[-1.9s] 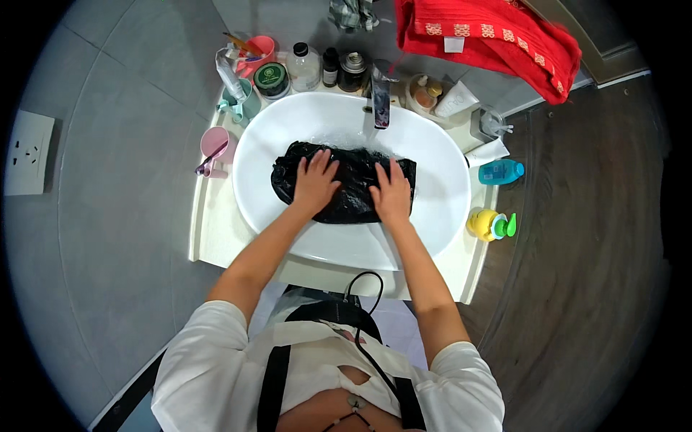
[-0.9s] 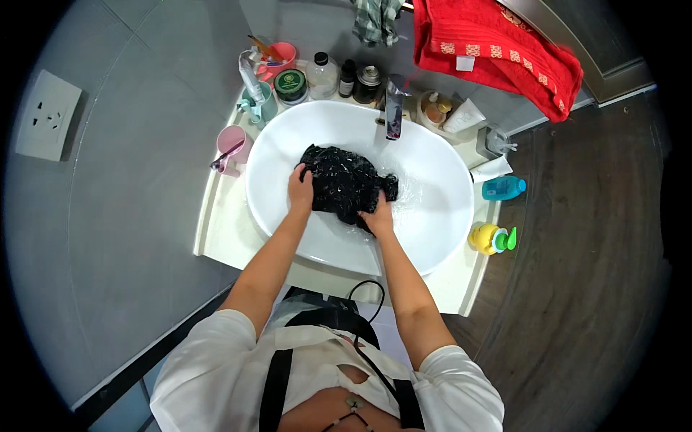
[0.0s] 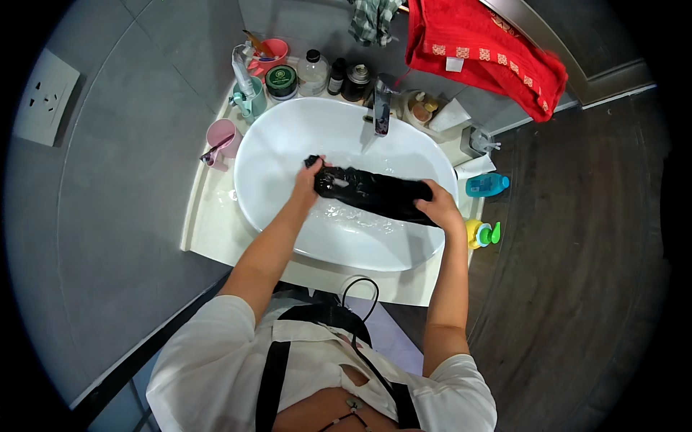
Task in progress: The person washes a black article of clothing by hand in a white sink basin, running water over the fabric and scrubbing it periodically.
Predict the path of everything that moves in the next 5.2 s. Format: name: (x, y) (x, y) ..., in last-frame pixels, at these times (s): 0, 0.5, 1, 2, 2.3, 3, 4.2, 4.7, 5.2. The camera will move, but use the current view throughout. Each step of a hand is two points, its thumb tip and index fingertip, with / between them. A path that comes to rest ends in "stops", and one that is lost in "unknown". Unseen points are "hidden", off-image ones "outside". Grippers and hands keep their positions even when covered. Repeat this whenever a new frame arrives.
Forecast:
black wet garment: (374, 193) (346, 182) (350, 182) (354, 203) (353, 173) (344, 184) (333, 179) (351, 168) (340, 192)
left hand: (321, 159)/(324, 157) (299, 155)/(301, 153) (302, 168)/(308, 164) (343, 179)/(348, 185) (295, 158)/(302, 159) (330, 168)/(344, 174) (292, 157)/(293, 158) (277, 134)/(284, 143) (318, 202)/(319, 163)
right hand: (414, 203)/(418, 185) (357, 211)/(358, 177) (372, 203)/(370, 180) (368, 188)/(370, 188) (379, 183)/(388, 170) (342, 191)/(349, 171) (377, 214)/(375, 205) (432, 202)/(425, 183) (376, 202)/(373, 177)

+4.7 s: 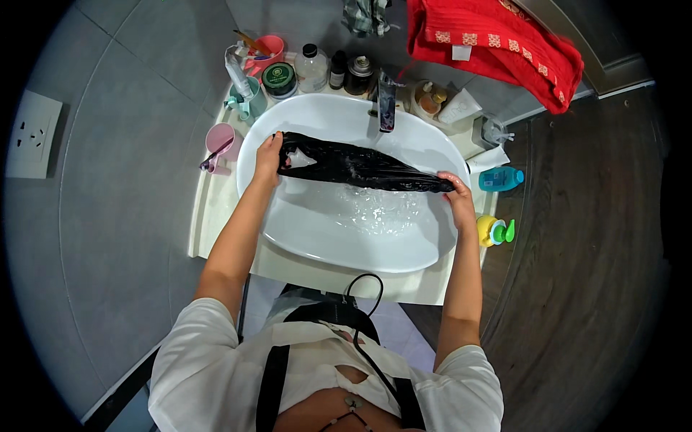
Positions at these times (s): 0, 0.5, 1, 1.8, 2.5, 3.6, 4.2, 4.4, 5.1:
black wet garment: (359, 165) (350, 190) (357, 190) (344, 182) (363, 183) (357, 173) (362, 178) (355, 173) (347, 187)
left hand: (281, 133)/(289, 142) (328, 201)/(327, 160) (319, 196)/(328, 158) (324, 178)/(320, 162) (338, 156)/(357, 163) (327, 170)/(327, 169) (329, 155)/(333, 160) (321, 157)/(321, 158) (335, 163)/(356, 169)
right hand: (445, 199)/(437, 179) (387, 200)/(383, 173) (412, 186)/(420, 167) (380, 209)/(378, 189) (363, 189)/(369, 161) (371, 197)/(375, 185) (395, 185)/(396, 173) (379, 184)/(394, 176) (353, 193)/(358, 174)

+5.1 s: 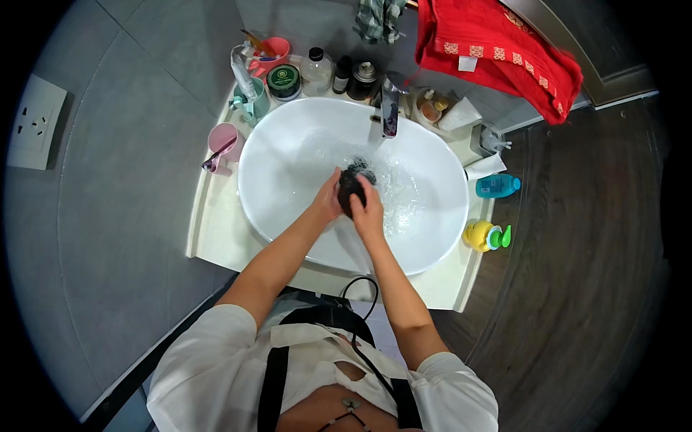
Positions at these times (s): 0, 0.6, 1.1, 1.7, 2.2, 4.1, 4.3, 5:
black wet garment: (349, 191) (356, 194) (368, 191) (371, 177) (364, 179) (347, 188) (368, 189) (343, 176)
left hand: (337, 167)/(358, 174) (349, 162)/(357, 174) (351, 181)/(348, 180) (345, 199)/(355, 185) (334, 174)/(340, 172) (331, 205)/(334, 193) (331, 192)/(334, 179) (331, 193)/(330, 157)
right hand: (355, 197)/(361, 178) (370, 180)/(372, 181) (393, 188)/(395, 185) (368, 206)/(376, 183) (376, 195)/(391, 184) (381, 200)/(385, 185) (416, 191)/(416, 183) (378, 193)/(389, 171)

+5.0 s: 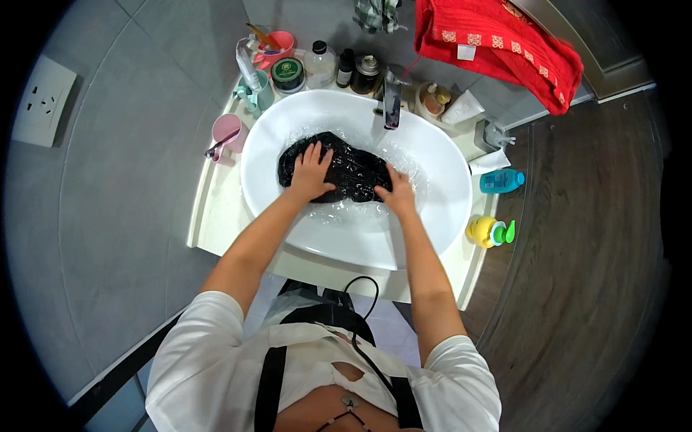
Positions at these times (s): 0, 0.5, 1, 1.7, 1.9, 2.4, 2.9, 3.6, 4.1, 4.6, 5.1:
black wet garment: (344, 170) (364, 179) (354, 179) (353, 180) (362, 186) (366, 184) (360, 179) (353, 187) (343, 199) (372, 191) (354, 173)
left hand: (332, 187)/(330, 150) (321, 185)/(329, 167) (341, 201)/(334, 211) (346, 159)/(354, 167) (351, 164)/(355, 169) (335, 158)/(340, 160) (342, 172)/(338, 171) (320, 175)/(325, 168) (343, 159)/(356, 174) (337, 146)/(341, 154) (315, 154)/(321, 153)
right hand: (379, 187)/(390, 164) (412, 179)/(410, 169) (394, 215)/(393, 171) (342, 208)/(350, 186) (370, 173)/(380, 177) (399, 185)/(409, 190) (374, 194)/(378, 180) (360, 212)/(376, 176) (340, 223)/(342, 199) (400, 176)/(403, 184) (373, 191)/(379, 168)

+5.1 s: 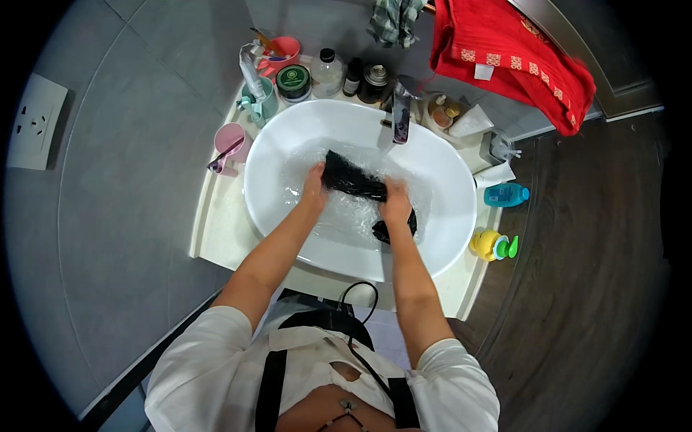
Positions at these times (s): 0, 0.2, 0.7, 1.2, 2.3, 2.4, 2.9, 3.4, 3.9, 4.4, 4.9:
black wet garment: (360, 184) (358, 186) (357, 192) (370, 195) (360, 196) (358, 197) (351, 190) (365, 192) (369, 195) (352, 191) (371, 194)
left hand: (321, 163)/(327, 163) (326, 163)/(333, 162) (354, 163)/(366, 173) (332, 151)/(335, 165) (344, 202)/(336, 173) (342, 201)/(338, 174) (350, 160)/(360, 161) (365, 165)/(372, 175) (328, 157)/(325, 168) (308, 167)/(307, 164) (343, 178)/(356, 183)
right hand: (379, 202)/(385, 179) (379, 209)/(385, 192) (352, 207)/(357, 203) (419, 180)/(418, 178) (383, 220)/(390, 198) (382, 217)/(386, 201) (331, 215)/(344, 189) (359, 187)/(367, 181) (430, 188)/(432, 197) (365, 219)/(368, 195) (389, 179)/(382, 168)

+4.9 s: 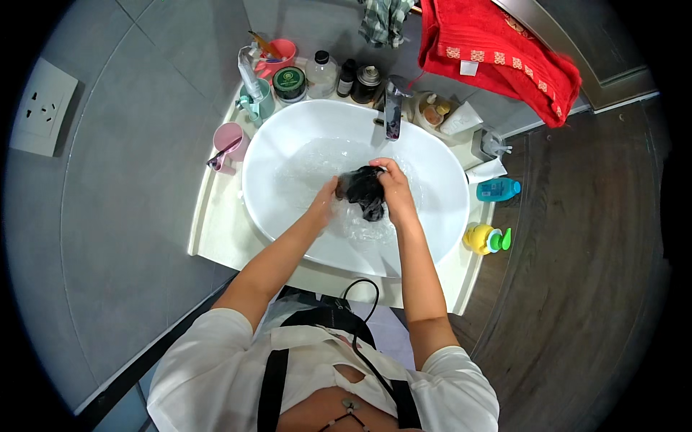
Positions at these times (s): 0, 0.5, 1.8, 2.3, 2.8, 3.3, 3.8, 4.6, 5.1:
black wet garment: (363, 190) (365, 189) (368, 177) (357, 190) (376, 180) (367, 184) (375, 191) (367, 193) (367, 200)
left hand: (336, 176)/(348, 180) (328, 162)/(328, 162) (333, 162)/(336, 158) (333, 172)/(350, 174) (350, 155)/(364, 154) (364, 154)/(371, 166) (312, 163)/(322, 163) (327, 194)/(316, 192) (368, 122)/(390, 128)
right hand: (381, 174)/(374, 163) (383, 190)/(404, 180) (393, 189)/(402, 181) (369, 209)/(370, 193) (398, 180)/(402, 168) (382, 169)/(383, 167) (421, 200)/(414, 192) (378, 213)/(380, 202) (401, 208)/(398, 203)

